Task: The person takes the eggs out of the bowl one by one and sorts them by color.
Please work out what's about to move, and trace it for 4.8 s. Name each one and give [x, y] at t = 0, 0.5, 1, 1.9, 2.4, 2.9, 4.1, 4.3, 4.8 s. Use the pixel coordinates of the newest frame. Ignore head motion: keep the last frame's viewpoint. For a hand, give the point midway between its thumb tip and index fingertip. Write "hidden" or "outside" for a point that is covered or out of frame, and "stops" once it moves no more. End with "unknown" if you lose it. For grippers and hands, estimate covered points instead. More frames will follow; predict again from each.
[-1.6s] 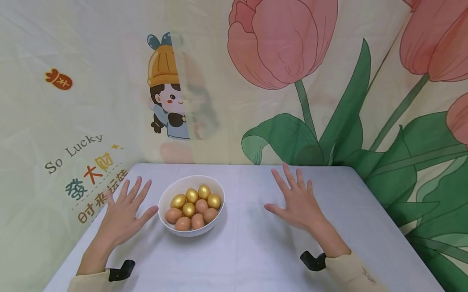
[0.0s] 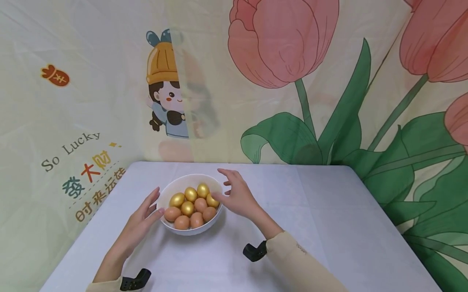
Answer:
golden egg: [176, 200] [176, 200] [176, 200] [176, 200] [173, 199] [171, 200] [171, 200] [171, 199] [183, 192]
right hand: [213, 182] [196, 187] [187, 192] [177, 196] [171, 197] [168, 199] [165, 201] [166, 199] [179, 191]

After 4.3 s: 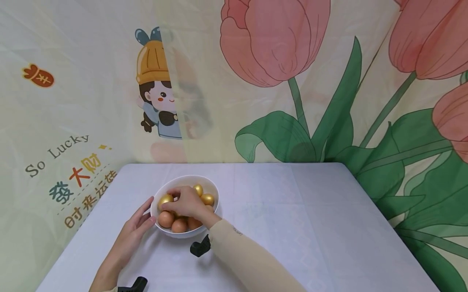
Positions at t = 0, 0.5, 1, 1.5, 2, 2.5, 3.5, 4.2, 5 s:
golden egg: [165, 202] [177, 194] [211, 184] [246, 190] [244, 194] [243, 195] stops
right hand: [160, 202] [173, 194] [208, 184] [243, 189] [243, 194] [241, 195] [241, 193] [246, 188] [224, 185]

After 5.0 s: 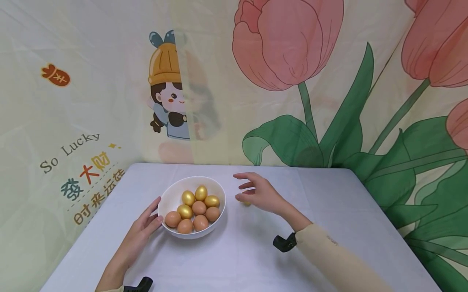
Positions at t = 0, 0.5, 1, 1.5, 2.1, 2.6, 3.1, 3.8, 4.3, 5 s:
golden egg: [188, 198] [188, 198] [188, 198] [188, 198] [182, 197] [180, 198] [179, 197] [178, 198] [177, 198] [180, 195]
right hand: [232, 187] [210, 190] [193, 194] [190, 195] [181, 198] [178, 200] [175, 197] [174, 197] [173, 198] [176, 195]

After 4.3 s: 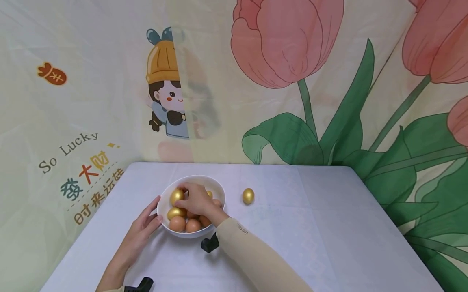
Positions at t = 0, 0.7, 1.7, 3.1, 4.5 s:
golden egg: [177, 197] [180, 194] [196, 194] [243, 184] [261, 197]
right hand: [172, 197] [175, 194] [191, 194] [241, 184] [260, 196]

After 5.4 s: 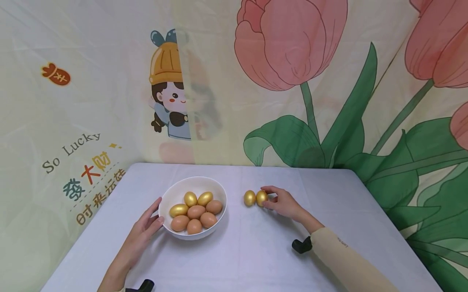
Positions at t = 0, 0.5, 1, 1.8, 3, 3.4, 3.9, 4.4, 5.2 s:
golden egg: [190, 199] [190, 199] [190, 199] [190, 199] [190, 199] [190, 199] [186, 198] [179, 200] [178, 202]
right hand: [260, 197] [260, 197] [261, 197] [246, 189] [198, 194] [192, 195] [187, 199] [179, 200] [174, 203]

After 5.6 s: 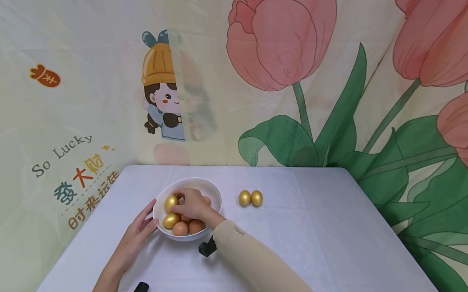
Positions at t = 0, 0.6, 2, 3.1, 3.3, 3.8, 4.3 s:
golden egg: [171, 204] [171, 199] [190, 194] [215, 196] [224, 194] [252, 191] [268, 192]
right hand: [168, 205] [168, 198] [187, 193] [213, 195] [222, 193] [251, 191] [267, 190]

